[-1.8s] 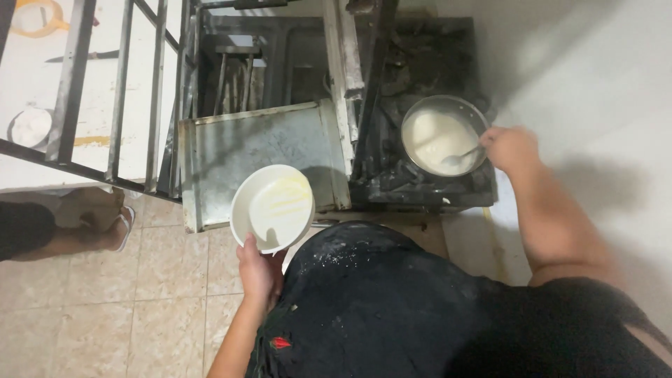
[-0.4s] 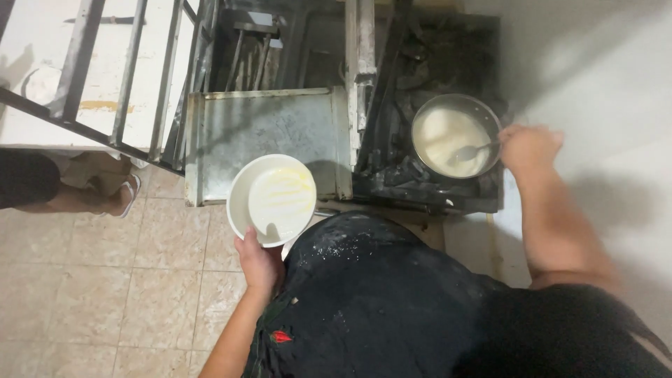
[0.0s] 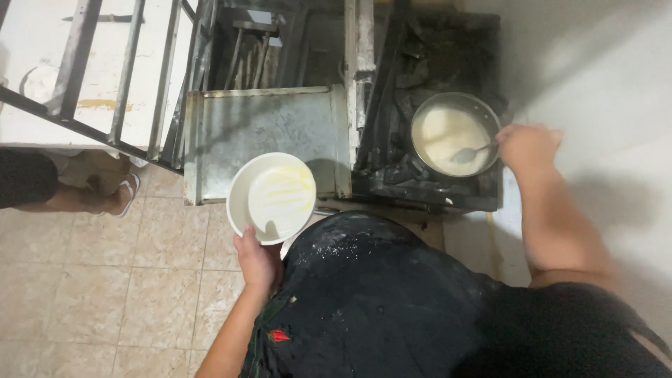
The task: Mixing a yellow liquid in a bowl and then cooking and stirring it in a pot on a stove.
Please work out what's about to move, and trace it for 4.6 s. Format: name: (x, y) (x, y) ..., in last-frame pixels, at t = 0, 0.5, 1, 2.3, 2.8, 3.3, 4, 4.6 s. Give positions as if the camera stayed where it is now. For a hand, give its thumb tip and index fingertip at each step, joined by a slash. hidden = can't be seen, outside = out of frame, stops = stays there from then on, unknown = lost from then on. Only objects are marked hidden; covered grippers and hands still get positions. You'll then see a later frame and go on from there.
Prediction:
white plastic bowl: (271, 198) (269, 197) (273, 197) (276, 194) (277, 196) (282, 197) (289, 194) (284, 200)
metal spoon: (480, 150) (485, 143) (481, 132) hidden hidden (481, 126) (453, 139) (455, 158)
left hand: (246, 227)/(241, 225) (248, 228)/(242, 219) (251, 226)/(245, 216) (245, 216)/(249, 217) (244, 218)/(250, 220) (253, 221)/(255, 218) (259, 218)/(259, 214) (257, 222)/(255, 220)

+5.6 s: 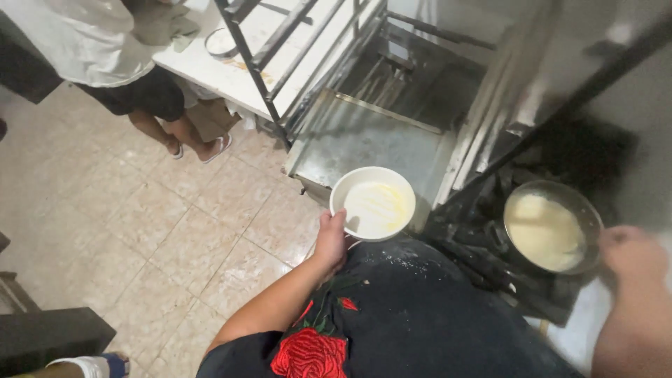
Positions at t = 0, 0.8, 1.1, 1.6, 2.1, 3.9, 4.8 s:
white plastic bowl: (373, 204) (367, 207) (365, 207) (368, 208) (368, 207) (366, 190) (368, 197)
metal spoon: (588, 248) (538, 220) (584, 241) (543, 246) (556, 213) hidden hidden
left hand: (342, 211)/(339, 207) (335, 214)/(334, 210) (333, 215)/(332, 212) (341, 215)/(340, 211) (340, 214)/(337, 211) (332, 199)/(328, 200) (332, 202)/(330, 205)
right hand: (602, 237)/(599, 238) (558, 213)/(556, 219) (595, 233)/(602, 231) (564, 236)/(561, 240) (572, 213)/(575, 212) unknown

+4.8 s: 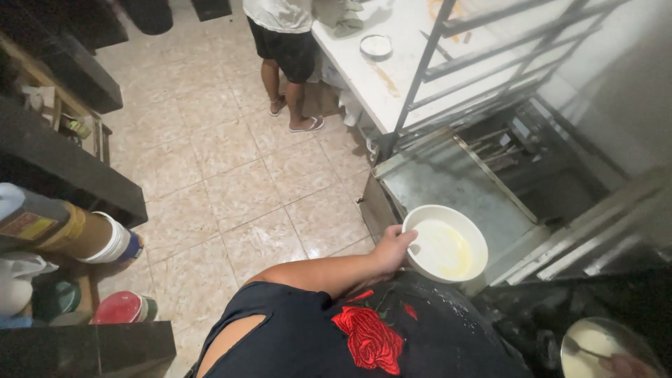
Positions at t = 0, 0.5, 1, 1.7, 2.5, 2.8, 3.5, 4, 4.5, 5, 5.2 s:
white plastic bowl: (445, 244) (437, 245) (446, 252) (438, 255) stops
metal spoon: hidden hidden outside (618, 373) outside outside outside (587, 349) outside outside outside
left hand: (413, 229)/(404, 230) (409, 232)/(399, 233) (415, 240)/(407, 236) (412, 245)/(406, 242) (408, 243)/(402, 239) stops

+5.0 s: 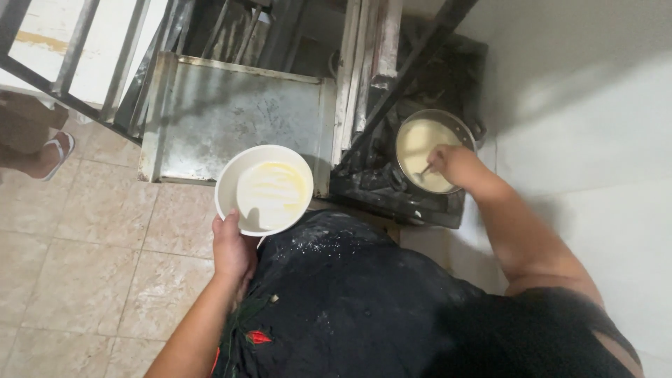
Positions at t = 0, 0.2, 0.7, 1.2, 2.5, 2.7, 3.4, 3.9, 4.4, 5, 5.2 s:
white plastic bowl: (264, 190) (264, 189) (262, 192) (263, 192) (267, 193) (260, 193) (265, 196) (262, 204) (260, 202) stops
metal spoon: (428, 168) (461, 163) (415, 150) (451, 132) (440, 166) (466, 151) (430, 162) (430, 165) (434, 156) (459, 150) (437, 125)
left hand: (233, 209)/(228, 206) (232, 210)/(228, 207) (231, 212)/(227, 208) (232, 212)/(228, 209) (235, 212)/(230, 209) (231, 216)/(228, 212) (234, 218)/(229, 214) (230, 227)/(226, 223) stops
right hand: (432, 156)/(433, 157) (469, 151)/(470, 149) (425, 141)/(425, 141) (462, 128)/(462, 127) (453, 154)/(456, 154) (484, 138)/(482, 142) (445, 150)/(446, 149) (445, 147)/(448, 146) (449, 141)/(450, 141) (469, 140)/(472, 136) (451, 126)/(451, 125)

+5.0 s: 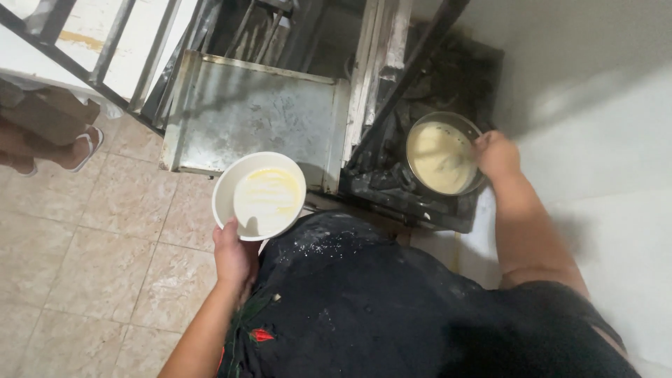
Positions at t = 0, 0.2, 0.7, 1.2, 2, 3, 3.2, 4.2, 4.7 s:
white plastic bowl: (259, 196) (264, 194) (264, 193) (266, 189) (268, 191) (267, 191) (268, 190) (266, 184) (265, 184)
metal spoon: (467, 154) (446, 129) (473, 163) (425, 158) (426, 166) (471, 155) (453, 135) (441, 154) (448, 165)
right hand: (478, 144)/(481, 141) (460, 130)/(460, 129) (483, 147)/(484, 148) (434, 149)/(434, 148) (434, 159)/(434, 157) (479, 145)/(481, 143) (465, 133)/(466, 131) (461, 151)/(461, 151) (464, 153)/(464, 153)

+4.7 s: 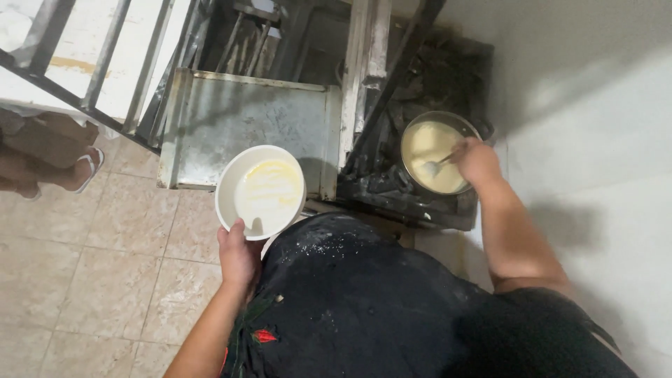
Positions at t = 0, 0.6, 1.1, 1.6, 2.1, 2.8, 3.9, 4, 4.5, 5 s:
metal spoon: (443, 162) (446, 140) (434, 157) (452, 168) (465, 155) (450, 132) (441, 175) (457, 169) (432, 172) (422, 161)
right hand: (458, 148)/(459, 149) (465, 135)/(468, 136) (453, 147)/(453, 147) (466, 150)/(468, 153) (477, 141)/(479, 145) (459, 125)/(463, 121) (448, 160)/(450, 155) (468, 152)/(471, 150) (438, 154)/(440, 153) (432, 147)/(434, 142)

